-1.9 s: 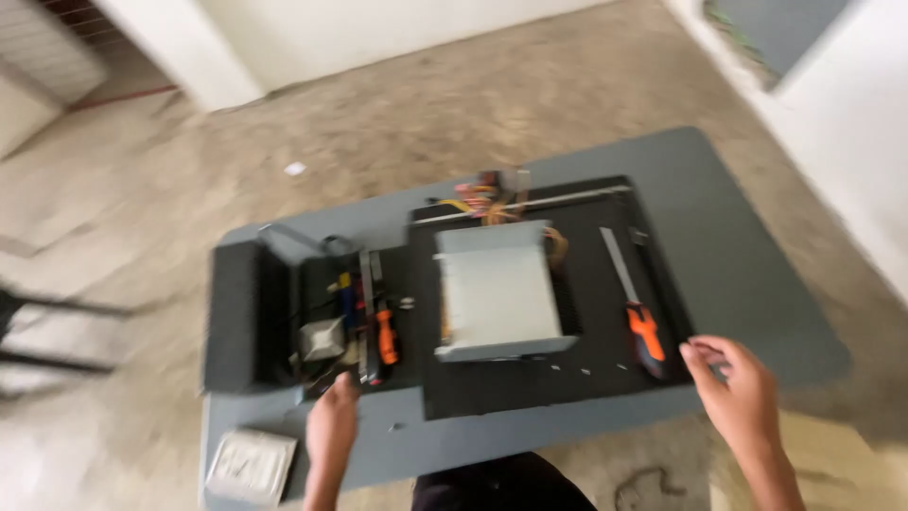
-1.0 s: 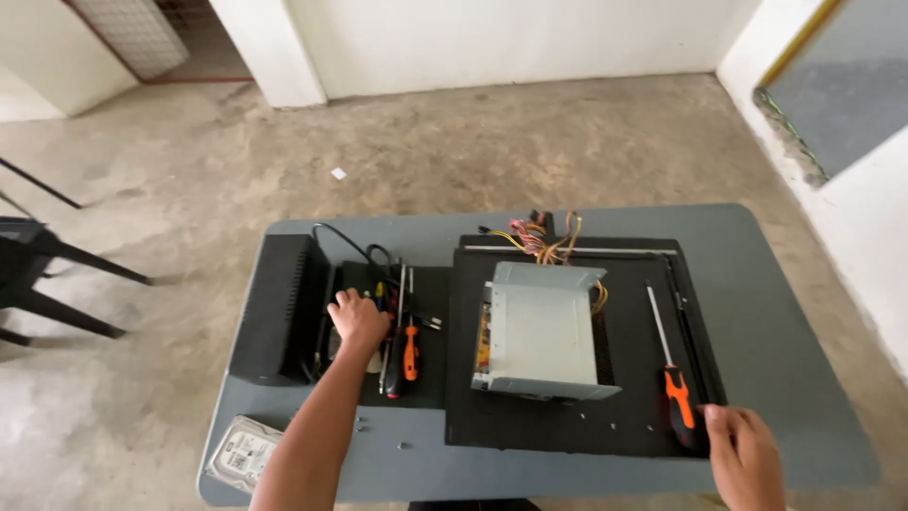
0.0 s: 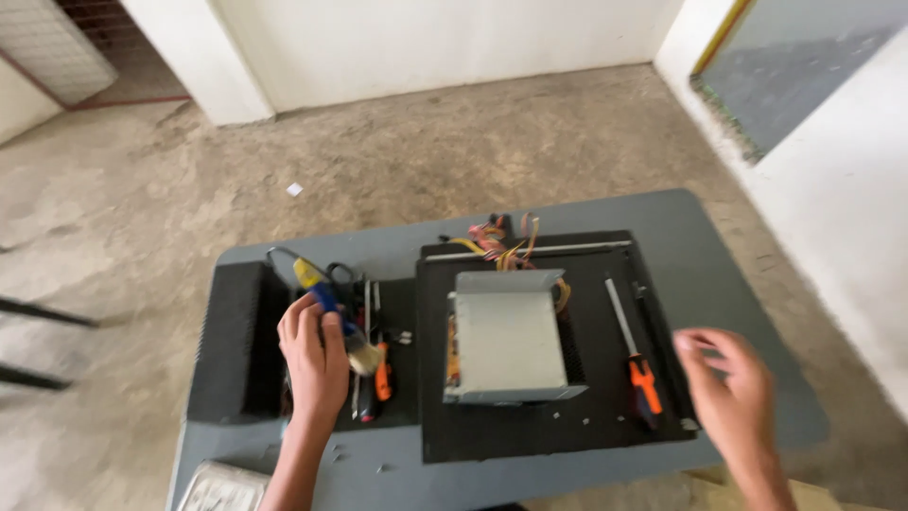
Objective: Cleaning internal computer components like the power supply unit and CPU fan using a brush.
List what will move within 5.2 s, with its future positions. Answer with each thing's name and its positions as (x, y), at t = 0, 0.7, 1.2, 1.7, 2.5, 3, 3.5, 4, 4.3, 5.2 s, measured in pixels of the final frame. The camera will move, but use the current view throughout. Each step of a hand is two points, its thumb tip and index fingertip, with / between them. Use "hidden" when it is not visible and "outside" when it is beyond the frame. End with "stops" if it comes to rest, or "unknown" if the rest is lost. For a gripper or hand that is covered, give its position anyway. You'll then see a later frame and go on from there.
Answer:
blue and yellow paintbrush: (333, 309) (536, 324) (588, 338) (569, 299) (552, 317) (566, 295) (501, 337) (548, 318) (535, 316) (583, 319)
left hand: (329, 318)/(331, 316) (488, 333)/(460, 272) (488, 320)/(459, 266) (485, 317)/(460, 283) (483, 318)/(460, 283) (487, 314)/(461, 272) (459, 299)/(464, 305) (460, 296)/(468, 304) (461, 295)/(467, 304) (454, 299)/(462, 295)
right hand: (687, 344)/(683, 337) (528, 326)/(522, 320) (581, 332)/(578, 345) (563, 295)/(556, 289) (546, 333)/(532, 327) (560, 294)/(548, 299) (485, 353)/(474, 337) (537, 324)/(548, 331) (525, 330)/(526, 332) (562, 319)/(566, 338)

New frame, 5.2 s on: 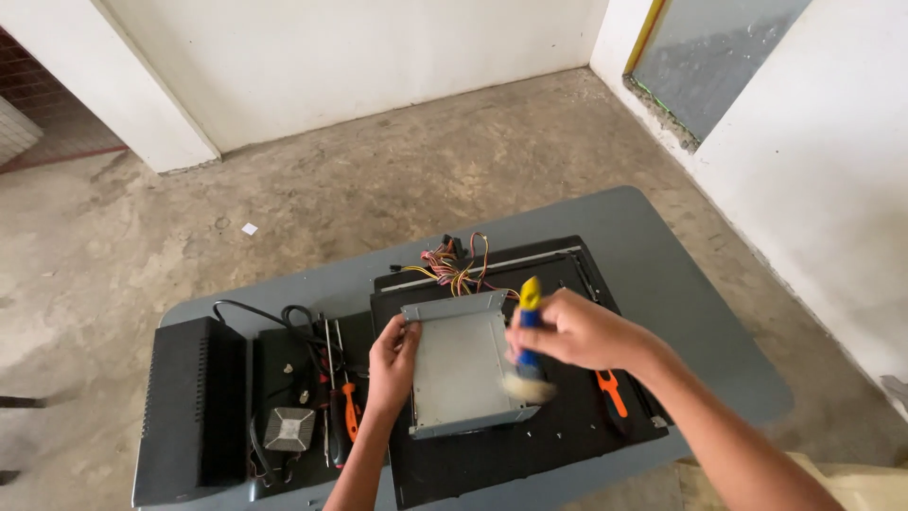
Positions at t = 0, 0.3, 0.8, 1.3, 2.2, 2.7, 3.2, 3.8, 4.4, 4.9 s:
blue and yellow paintbrush: (529, 341) (538, 328) (456, 333) (712, 394) (681, 401) (688, 415) (537, 456) (685, 402) (764, 374) (787, 403)
grey metal power supply cover: (463, 366) (463, 366) (463, 366) (466, 370) (393, 494) (396, 475) (343, 466) (444, 410) (674, 345) (720, 344)
left hand: (412, 329)/(420, 323) (415, 327)/(421, 336) (417, 328)/(423, 337) (422, 325)/(415, 343) (426, 399)/(453, 384) (429, 419)/(454, 382) (340, 400)/(379, 367) (444, 382)/(449, 343) (446, 383)/(439, 371) (465, 419)/(459, 401)
right hand: (510, 342)/(517, 362) (518, 333)/(564, 357) (451, 352)/(438, 338) (716, 358)/(684, 363) (702, 331)/(644, 351) (697, 358)/(659, 373) (508, 442)/(484, 440) (491, 462)/(489, 404) (710, 383)/(716, 396) unknown

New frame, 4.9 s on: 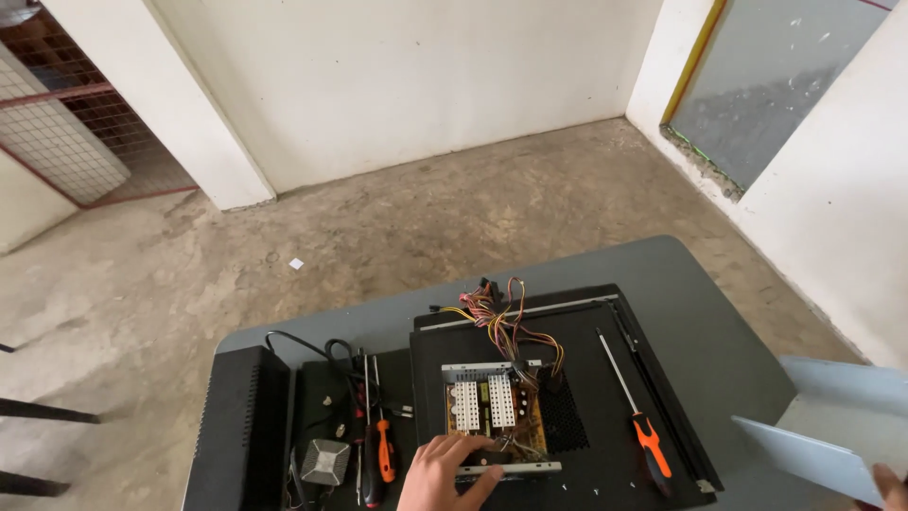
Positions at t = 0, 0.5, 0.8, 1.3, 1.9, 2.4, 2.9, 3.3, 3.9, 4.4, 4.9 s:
blue and yellow paintbrush: (852, 471) (882, 506) (856, 460) (823, 480) (791, 420) (689, 398) (722, 438) stops
grey metal power supply cover: (772, 401) (824, 404) (778, 417) (750, 430) (712, 404) (718, 410) stops
long screwdriver with orange and black handle: (637, 416) (637, 416) (637, 416) (637, 416) (637, 416) (637, 416) (647, 417) outside outside outside outside
left hand: (501, 460)/(495, 442) (499, 467)/(492, 442) (490, 466)/(484, 437) (497, 475)/(490, 437) (487, 475)/(472, 449) (477, 453)/(471, 444) (522, 482)/(524, 436) (525, 474)/(526, 444) (526, 473)/(532, 450) (527, 473)/(532, 454) (467, 500)/(471, 456)

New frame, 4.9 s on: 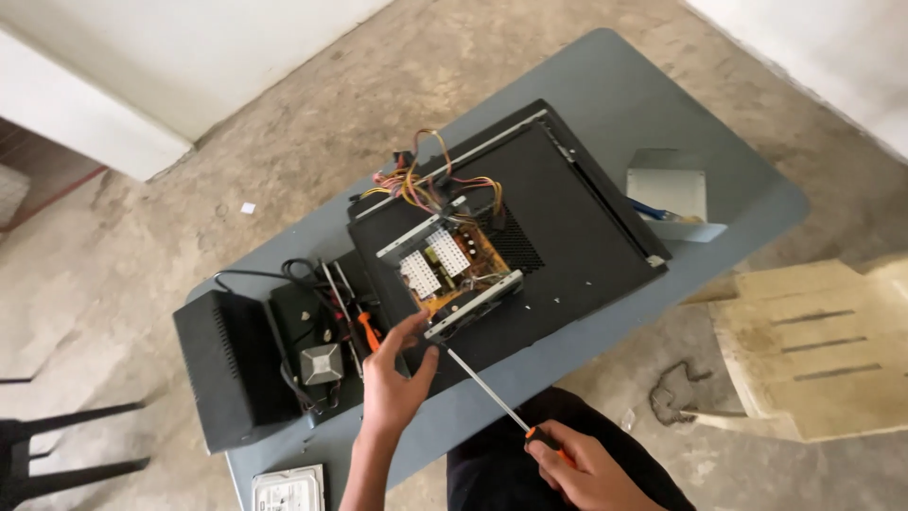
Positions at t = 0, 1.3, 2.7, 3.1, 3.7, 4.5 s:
left hand: (433, 348)/(425, 312) (436, 348)/(429, 329) (439, 347)/(436, 331) (440, 348)/(436, 334) (438, 344)/(434, 328) (437, 346)/(447, 330)
right hand: (532, 439)/(527, 460) (535, 445)/(514, 457) (541, 433)/(524, 445) (535, 442)/(546, 432) unknown

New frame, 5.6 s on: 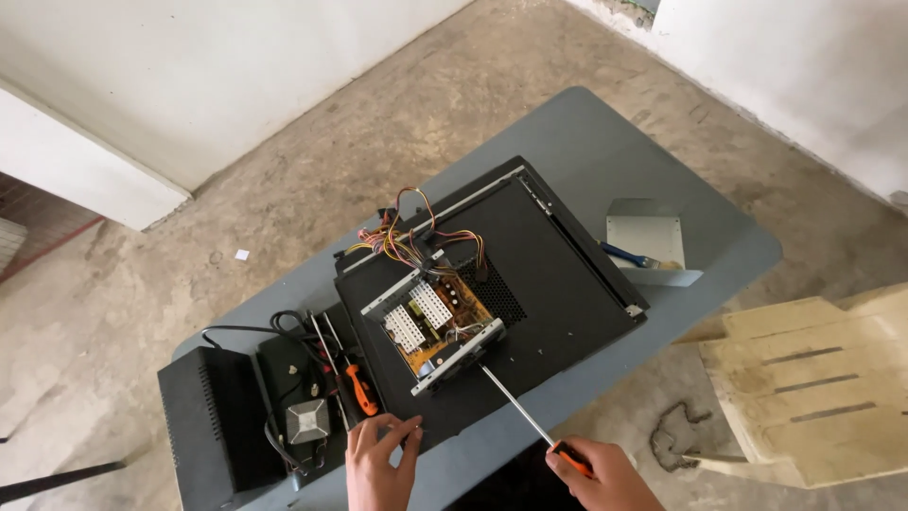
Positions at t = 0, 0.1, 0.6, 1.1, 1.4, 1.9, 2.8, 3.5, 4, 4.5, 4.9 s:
left hand: (417, 433)/(420, 419) (420, 433)/(420, 416) (459, 335)/(459, 315) (462, 334)/(470, 323) stops
right hand: (547, 450)/(552, 475) (548, 451)/(554, 476) (553, 449)/(542, 471) (558, 442)/(538, 472) (563, 440)/(539, 472) (562, 440)/(541, 476) (560, 441)/(546, 476) (554, 442)/(551, 477) (562, 459)/(564, 479) (555, 446)/(574, 486) (558, 446)/(568, 478)

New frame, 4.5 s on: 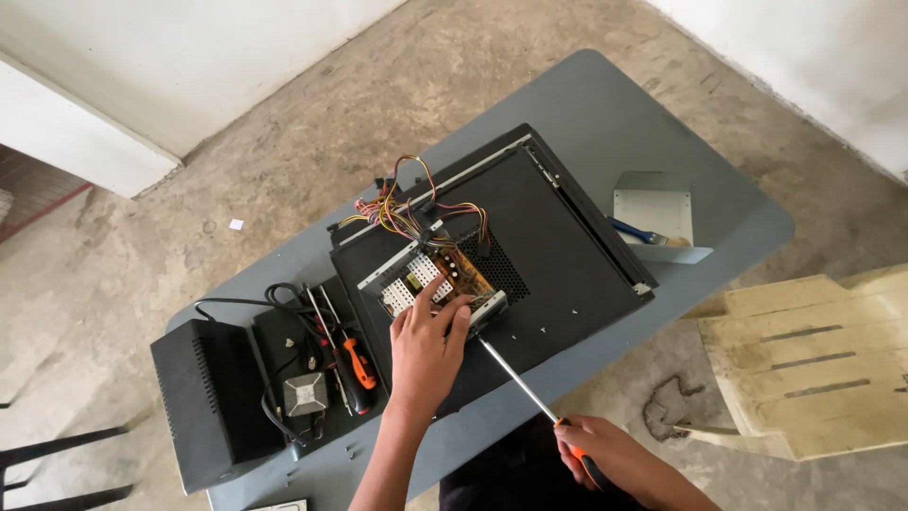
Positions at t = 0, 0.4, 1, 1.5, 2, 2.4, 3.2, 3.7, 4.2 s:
left hand: (463, 310)/(473, 300) (463, 311)/(473, 300) (461, 309)/(464, 296) (460, 309)/(462, 319) (460, 308)/(462, 320) (462, 310)/(462, 320) (489, 364)/(496, 367) (478, 365)/(474, 339) (482, 365)/(480, 352)
right hand: (552, 423)/(569, 461) (554, 422)/(564, 453) (570, 418)/(551, 439) (561, 427)/(554, 456) (550, 441)/(555, 447) (547, 436)/(551, 442) (563, 443)/(559, 443) (571, 446)/(567, 449) (573, 446)/(569, 444)

